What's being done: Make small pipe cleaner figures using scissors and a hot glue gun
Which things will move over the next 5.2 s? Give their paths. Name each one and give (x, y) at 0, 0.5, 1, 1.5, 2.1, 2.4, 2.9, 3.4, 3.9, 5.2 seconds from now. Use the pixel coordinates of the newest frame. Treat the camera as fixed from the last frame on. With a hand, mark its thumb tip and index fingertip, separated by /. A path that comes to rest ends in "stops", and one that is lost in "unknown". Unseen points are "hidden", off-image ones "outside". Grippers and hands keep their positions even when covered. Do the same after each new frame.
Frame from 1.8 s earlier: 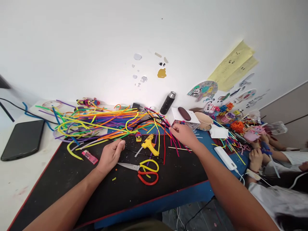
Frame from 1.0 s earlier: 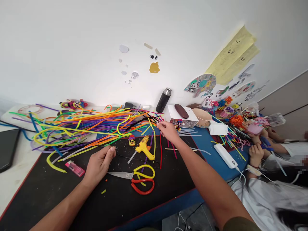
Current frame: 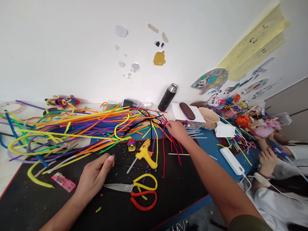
black pipe cleaner: (151, 119) (150, 119) (150, 118) (163, 115) (159, 120) (165, 128) (154, 141) (106, 164) (109, 161) (105, 162)
left hand: (113, 157)/(109, 170) (115, 157)/(110, 170) (116, 157)/(112, 169) (117, 159)/(112, 170) (117, 162)/(112, 171) (117, 162)/(112, 172) (122, 164)/(123, 159) (119, 167)/(121, 160) (109, 165)/(112, 158) (119, 166)/(121, 158)
right hand: (167, 125)/(167, 127) (165, 127)/(164, 127) (164, 124)/(165, 125) (179, 121)/(180, 123) (177, 119)/(176, 120) (184, 135)/(185, 137) (167, 147)/(168, 151) (129, 159)/(131, 162) (135, 155)/(134, 157) (131, 161)/(130, 163)

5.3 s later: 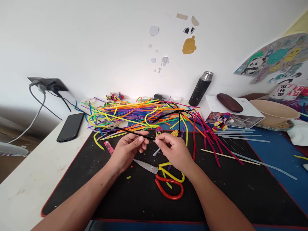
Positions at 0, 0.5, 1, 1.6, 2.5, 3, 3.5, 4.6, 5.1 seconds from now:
black pipe cleaner: (135, 133) (137, 128) (144, 116) (144, 115) (152, 121) (152, 125) (156, 130) (147, 141) (148, 143)
left hand: (145, 137)/(148, 134) (148, 131)/(150, 132) (147, 113)/(148, 116) (146, 112)/(146, 115) (155, 120)/(155, 122) (144, 113)/(139, 104) (156, 136)/(156, 138) (153, 138)/(151, 138) (153, 141)/(150, 135)
right hand: (156, 140)/(155, 143) (157, 135)/(157, 138) (166, 114)/(165, 118) (169, 117)/(169, 122) (163, 122)/(161, 125) (162, 123)/(162, 129) (159, 125)/(160, 132) stops

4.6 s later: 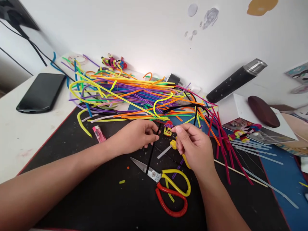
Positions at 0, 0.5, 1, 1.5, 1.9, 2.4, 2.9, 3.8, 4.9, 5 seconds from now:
black pipe cleaner: (154, 141) (155, 144) (156, 144) (155, 146) (155, 147) (154, 148) (154, 148) (154, 149) (157, 148) (157, 148)

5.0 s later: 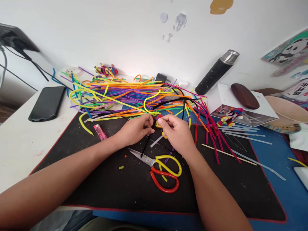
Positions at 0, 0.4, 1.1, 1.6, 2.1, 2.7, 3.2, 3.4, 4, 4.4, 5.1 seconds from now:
black pipe cleaner: (148, 139) (148, 138) (148, 139) (151, 137) (152, 137) (153, 137) (154, 138) (154, 135) (157, 122) stops
left hand: (153, 130)/(150, 127) (153, 130)/(150, 127) (153, 131)/(150, 127) (155, 128)/(151, 124) (156, 128)/(152, 126) (155, 128)/(153, 126) (157, 129)/(154, 126) (161, 128)/(157, 123) (157, 122)/(155, 122) (154, 120)/(151, 124) (153, 123)/(151, 127)

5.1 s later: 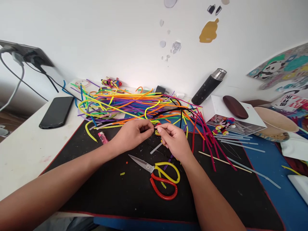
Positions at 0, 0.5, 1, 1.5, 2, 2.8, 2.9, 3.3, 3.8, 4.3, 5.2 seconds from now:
scissors with red and yellow handles: (154, 170) (154, 170) (154, 170) (154, 170) (151, 179) (159, 158) (164, 151) (154, 152) (152, 152) (153, 156) (160, 160)
black pipe cleaner: (155, 130) (154, 125) (150, 125) (148, 127) (144, 131) (140, 126) (141, 126) (143, 134) (144, 137) (146, 137) (141, 130)
left hand: (153, 131)/(151, 134) (152, 126)/(150, 131) (151, 126)/(149, 129) (149, 125)/(149, 128) (149, 125)/(147, 128) (145, 117)/(142, 122) (147, 120)/(145, 123) (150, 122)/(148, 125) (151, 123)/(149, 127) (155, 129)/(151, 132) (148, 120)/(144, 125)
right hand: (158, 127)/(156, 131) (160, 128)/(158, 133) (164, 182)/(162, 169) (164, 192)/(161, 182) (144, 194)/(156, 190) (154, 171)/(157, 171) (157, 164)/(159, 163) (151, 164)/(152, 165) (144, 162)/(151, 164) (141, 163)/(143, 153) (160, 173)/(147, 157)

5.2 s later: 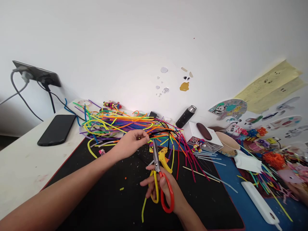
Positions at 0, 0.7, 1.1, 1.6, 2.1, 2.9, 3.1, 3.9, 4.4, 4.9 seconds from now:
scissors with red and yellow handles: (158, 170) (155, 169) (155, 168) (156, 167) (155, 167) (149, 172) (142, 176) (138, 178) (155, 174) (153, 177)
black pipe cleaner: (146, 146) (146, 148) (147, 149) (149, 150) (150, 150) (144, 151) (136, 157) (126, 155) (135, 160) (133, 157)
left hand: (151, 139)/(147, 143) (151, 141)/(147, 144) (149, 143)/(147, 144) (150, 146)/(148, 147) (150, 148)/(149, 149) (140, 152)/(138, 157) (131, 158)/(131, 164) (123, 157)/(124, 159) (133, 157)/(134, 162) (131, 157)/(132, 156)
right hand: (161, 175)/(147, 169) (153, 170)/(146, 168) (152, 170)/(146, 169) (152, 169)/(147, 168) (151, 168)/(146, 169) (142, 171)/(141, 178) (134, 176)/(136, 185) (132, 178)/(130, 188) (152, 172)/(147, 180) (149, 176)/(144, 183)

